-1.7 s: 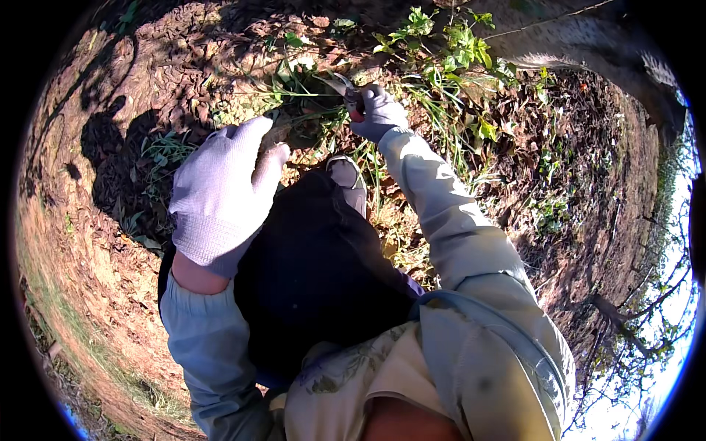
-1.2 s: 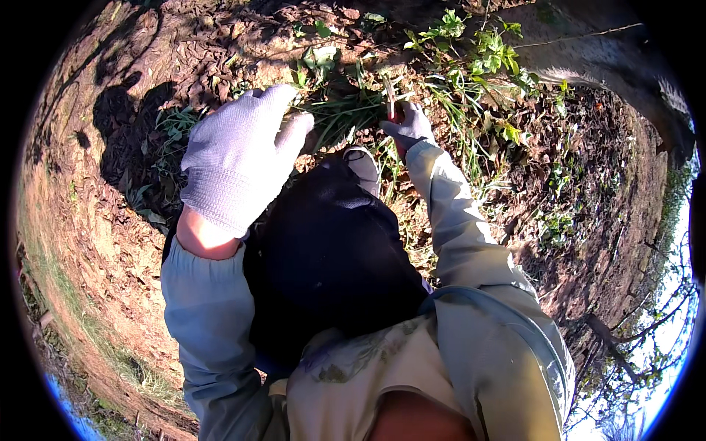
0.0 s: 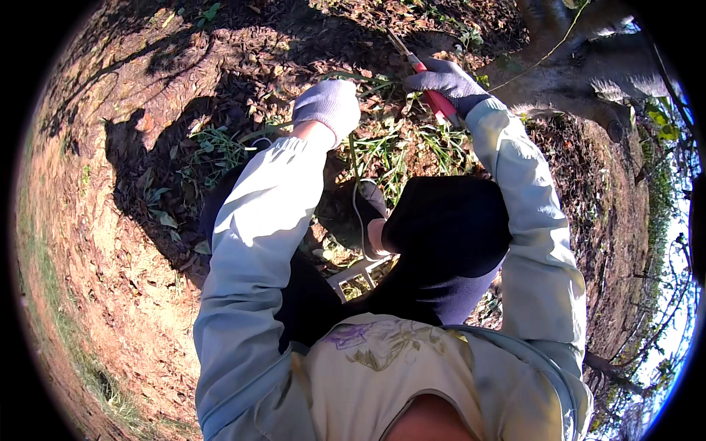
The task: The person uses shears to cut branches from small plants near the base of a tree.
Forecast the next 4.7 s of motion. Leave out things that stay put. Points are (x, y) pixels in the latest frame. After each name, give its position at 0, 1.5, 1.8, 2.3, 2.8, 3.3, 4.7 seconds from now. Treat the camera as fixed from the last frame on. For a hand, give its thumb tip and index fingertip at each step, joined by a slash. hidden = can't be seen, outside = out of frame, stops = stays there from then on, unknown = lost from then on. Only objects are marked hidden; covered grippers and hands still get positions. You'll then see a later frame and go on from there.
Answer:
red-handled pruning shears: (426, 82) (341, 145) stops
green plant stem with grass blades: (344, 112) (316, 80) (322, 84) (325, 73) (341, 71) (319, 69) (337, 78)
left hand: (351, 99)/(342, 103) (308, 83)/(305, 85) (317, 86)/(314, 87) (321, 71)/(314, 78) (337, 70)/(332, 75) (311, 68)/(311, 72) (338, 71)/(336, 74)
right hand: (409, 80)/(409, 74) (341, 76)/(347, 69) (364, 63)/(369, 63) (406, 66)/(403, 71) (374, 61)/(372, 62) (427, 61)/(426, 62) (414, 55)/(415, 58)

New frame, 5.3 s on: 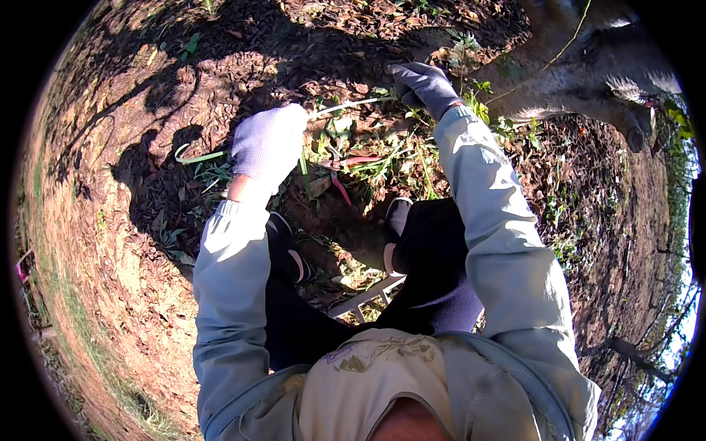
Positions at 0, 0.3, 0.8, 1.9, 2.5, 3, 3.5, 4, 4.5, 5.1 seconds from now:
green plant stem with grass blades: (309, 117) (313, 112) (338, 121) (303, 110) (298, 114) (276, 123) (293, 111) (286, 106) (305, 122) (285, 118)
left hand: (300, 119)/(296, 121) (308, 115)/(303, 113) (329, 125)/(324, 125) (305, 109)/(313, 105) (301, 105)/(308, 101) (274, 99)/(284, 98) (287, 98)/(286, 93) (289, 102)/(287, 101) (307, 109)/(306, 107) (285, 102)/(289, 103)
right hand: (392, 68)/(395, 76) (384, 84)/(391, 87) (408, 58)/(409, 61) (361, 68)/(364, 77) (316, 127)/(323, 127) (428, 46)/(426, 48) (301, 134)/(317, 106) (310, 134)/(321, 122) (318, 109)/(321, 96) (426, 50)/(431, 48)

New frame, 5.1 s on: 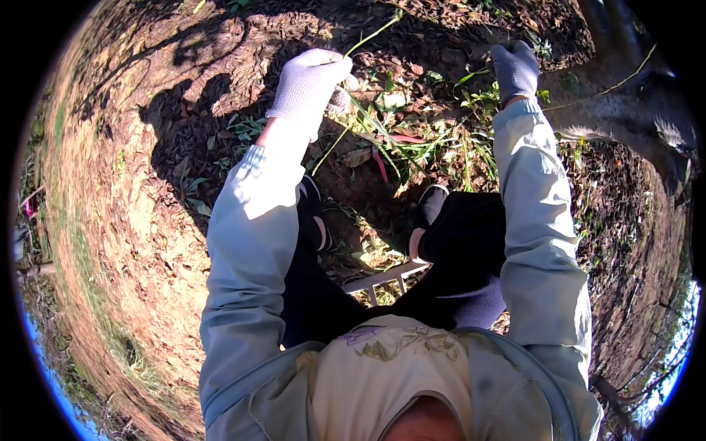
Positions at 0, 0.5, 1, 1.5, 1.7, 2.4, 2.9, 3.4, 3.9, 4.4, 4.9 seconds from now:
red-handled pruning shears: (385, 148) (385, 148) (385, 148) (385, 148) (385, 148) (381, 145) (378, 144) (360, 76) (385, 61) (404, 65) (416, 66)
green plant stem with grass blades: (345, 77) (354, 74) (370, 75) (326, 71) (282, 88) (291, 96) (272, 92) (309, 107) (336, 112) (354, 115) (356, 114)
left hand: (350, 60)/(352, 63) (353, 56)/(355, 59) (372, 75)/(370, 74) (330, 60)/(334, 56) (281, 53)/(288, 46) (304, 50)/(304, 47) (280, 67)/(285, 56) (318, 70)/(321, 74) (375, 83)/(363, 101) (374, 68)/(371, 71) (384, 98)/(371, 87)
right hand: (493, 45)/(496, 44) (366, 106)/(366, 97) (382, 71)/(385, 62) (473, 50)/(480, 49) (484, 70)/(487, 70) (399, 143)/(398, 137) (397, 143)/(402, 138) (406, 83)/(410, 74) (401, 60)/(394, 70) (402, 52)/(399, 50) (426, 47)/(412, 49)

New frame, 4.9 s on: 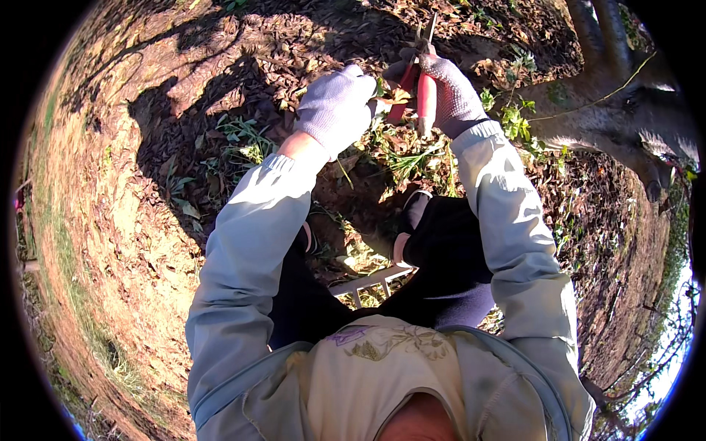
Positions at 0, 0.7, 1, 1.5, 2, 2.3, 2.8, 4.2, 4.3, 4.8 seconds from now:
red-handled pruning shears: (418, 77) (428, 75) (430, 77) (419, 87) (373, 116) (382, 111) (425, 94) (419, 98) (427, 96) (391, 120)
green plant stem with grass blades: (349, 119) (362, 84) (364, 104) (353, 115) (364, 119) (347, 104) (357, 81) (359, 87) (358, 90) (370, 113)
left hand: (377, 104)/(365, 93) (371, 82)/(378, 74) (372, 106)/(379, 105) (382, 95)/(382, 94) (351, 108)/(358, 86) (344, 76)/(338, 71) (360, 79)/(357, 80) (359, 84)/(352, 86) (365, 80)/(363, 85) (369, 89)/(381, 78)
right hand: (422, 57)/(408, 58) (418, 58)/(407, 53) (421, 55)/(402, 48) (398, 81)/(388, 72) (373, 150)/(352, 115) (373, 147)/(362, 117) (396, 104)/(412, 85) (394, 103)/(415, 94) (397, 93)/(408, 88) (381, 131)/(394, 92)

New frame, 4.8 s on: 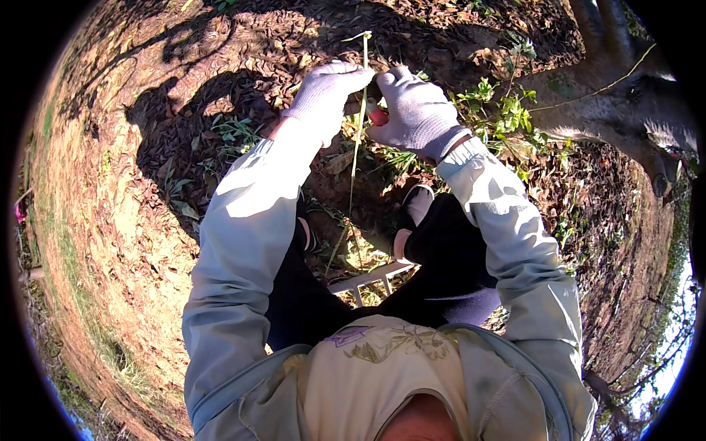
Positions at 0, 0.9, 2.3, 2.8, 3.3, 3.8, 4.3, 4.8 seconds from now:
red-handled pruning shears: (381, 115) (409, 88) (408, 91) (404, 91) (388, 137) (369, 139) (373, 130) (374, 127)
green plant stem with grass blades: (362, 108) (349, 86) (343, 88) (342, 85) (317, 84) (322, 68) (324, 64) (327, 59)
left hand: (359, 83)/(372, 71) (361, 76)/(362, 77) (356, 78)/(355, 77) (353, 74)/(348, 73) (324, 41)/(319, 43) (318, 37)/(316, 39) (326, 42)/(322, 43) (330, 46)/(324, 47)
right hand: (374, 127)/(386, 85) (401, 111)/(409, 73) (397, 114)/(407, 86) (388, 109)/(400, 84) (400, 161)/(392, 120) (382, 164)/(385, 131) (382, 155)/(382, 113) (381, 154)/(387, 113)

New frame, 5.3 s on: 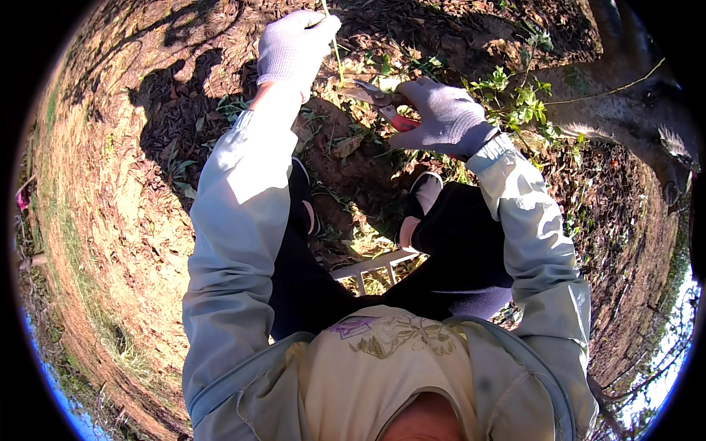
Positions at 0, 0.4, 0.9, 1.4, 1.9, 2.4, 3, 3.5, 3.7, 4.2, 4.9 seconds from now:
red-handled pruning shears: (392, 110) (384, 99) (388, 92) (392, 95) (409, 83) (423, 88) (500, 97) (471, 152) (491, 159) (475, 175) (484, 169)
green plant stem with grass blades: (333, 37) (345, 32) (352, 31) (348, 31) (367, 44) hidden hidden hidden hidden hidden hidden
left hand: (340, 25)/(333, 24) (350, 30)/(344, 31) (358, 39)/(349, 38) (353, 40)/(344, 41) (363, 54)/(362, 56) (375, 59)/(372, 62) (395, 107)/(383, 85) (371, 96)/(366, 69) (360, 142)/(367, 111) (334, 178)/(341, 141) (348, 177)/(357, 144)
right hand: (398, 137)/(403, 91) (389, 127)/(400, 94) (389, 120)/(403, 82) (393, 121)/(409, 88) (396, 112)/(413, 77) (412, 113)/(428, 80) (477, 88)/(505, 85) (465, 164)/(472, 146) (477, 164)/(490, 164) (468, 167)/(476, 176) (486, 151)/(475, 159)

